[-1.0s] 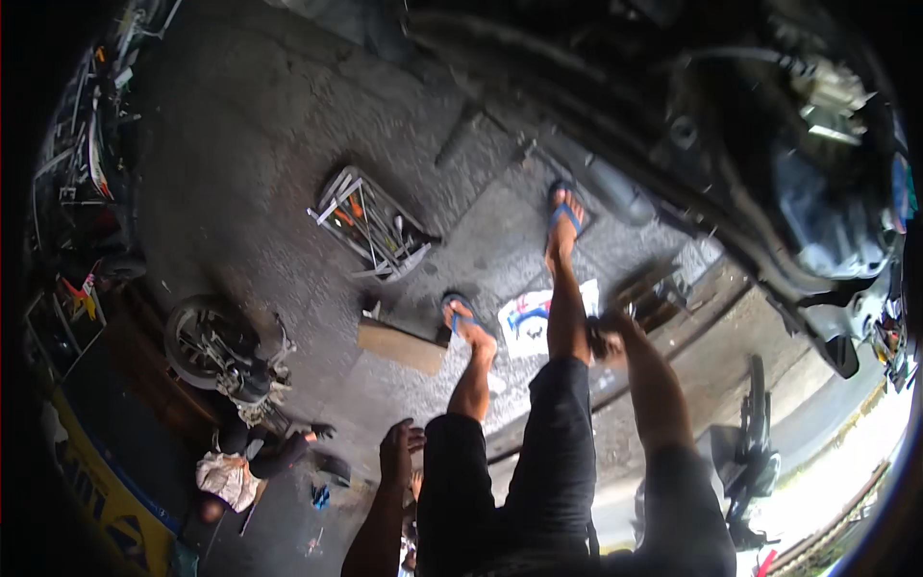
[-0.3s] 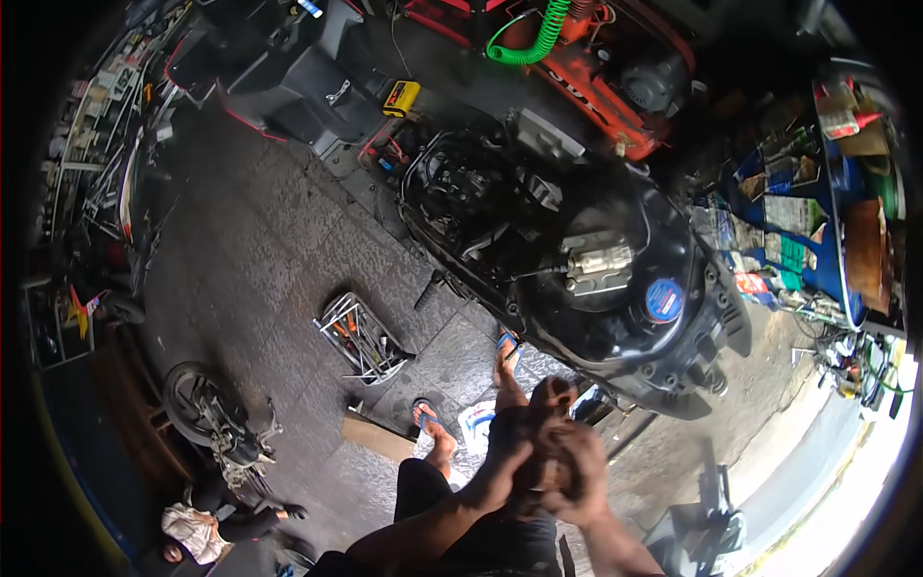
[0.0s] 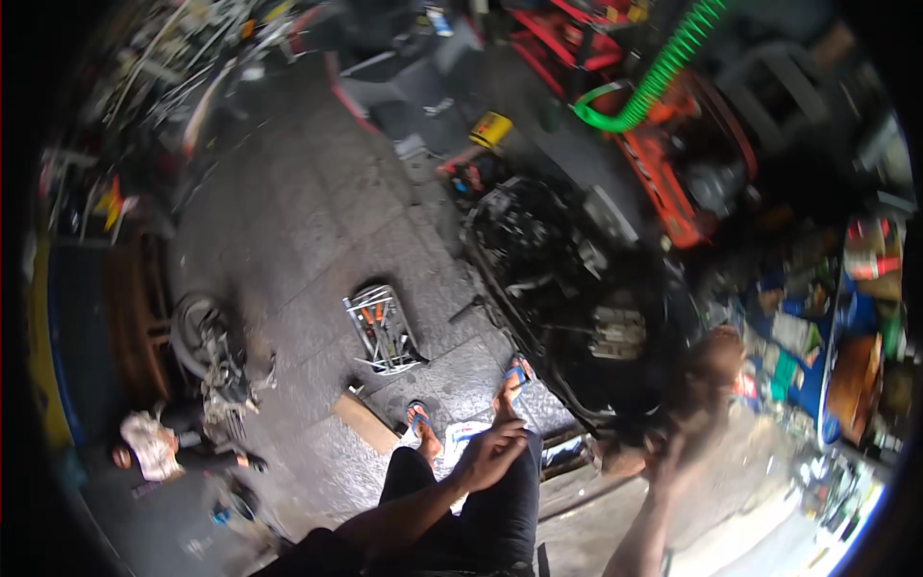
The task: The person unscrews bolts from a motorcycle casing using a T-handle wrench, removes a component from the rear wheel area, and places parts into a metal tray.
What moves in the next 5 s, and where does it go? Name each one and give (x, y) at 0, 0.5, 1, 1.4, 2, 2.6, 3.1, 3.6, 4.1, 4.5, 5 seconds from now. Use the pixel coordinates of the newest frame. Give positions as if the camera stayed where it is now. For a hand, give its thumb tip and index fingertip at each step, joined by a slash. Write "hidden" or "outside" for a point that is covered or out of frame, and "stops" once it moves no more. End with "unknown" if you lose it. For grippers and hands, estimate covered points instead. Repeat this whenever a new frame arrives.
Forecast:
orange-brown rag: (692, 404) (681, 407) (663, 405) stops
left hand: (518, 444)/(520, 426) (374, 467)/(377, 467) (320, 458)/(326, 463) (282, 416)/(285, 418) (291, 426)/(290, 431) (309, 397)/(311, 401) (324, 353)/(323, 358) (304, 280)/(307, 283) (315, 284)/(317, 287) stops
right hand: (674, 429)/(721, 401) (710, 360)/(729, 334) (531, 383)/(551, 356) (478, 471)/(489, 466) (538, 474)/(537, 475) (521, 475)/(526, 470) (467, 446)/(506, 436) (467, 466)/(511, 493) (447, 472)/(478, 500) (435, 468)/(464, 489) (422, 471)/(452, 492)

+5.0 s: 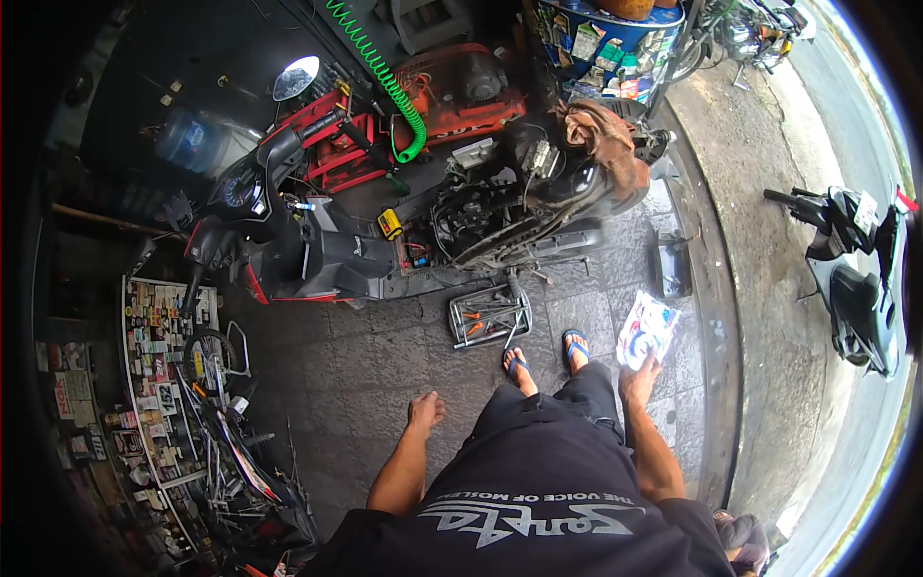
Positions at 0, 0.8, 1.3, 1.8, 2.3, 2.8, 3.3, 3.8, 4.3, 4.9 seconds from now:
left hand: (434, 393)/(438, 396) (438, 381)/(441, 388) (505, 354)/(508, 356) (529, 319)/(533, 322) (500, 361)/(502, 364) (521, 348)/(522, 351) (580, 449)/(588, 445) (683, 474)/(686, 466) (656, 515)/(659, 514) (570, 553)/(573, 553)
right hand: (629, 368)/(656, 348) (619, 438)/(627, 438) (657, 462)/(654, 461) (677, 449)/(673, 448) (715, 407)/(711, 407) (698, 413)/(693, 415) (753, 320)/(752, 323) (628, 233)/(622, 230) (638, 369)/(641, 367) (651, 432)/(650, 428)

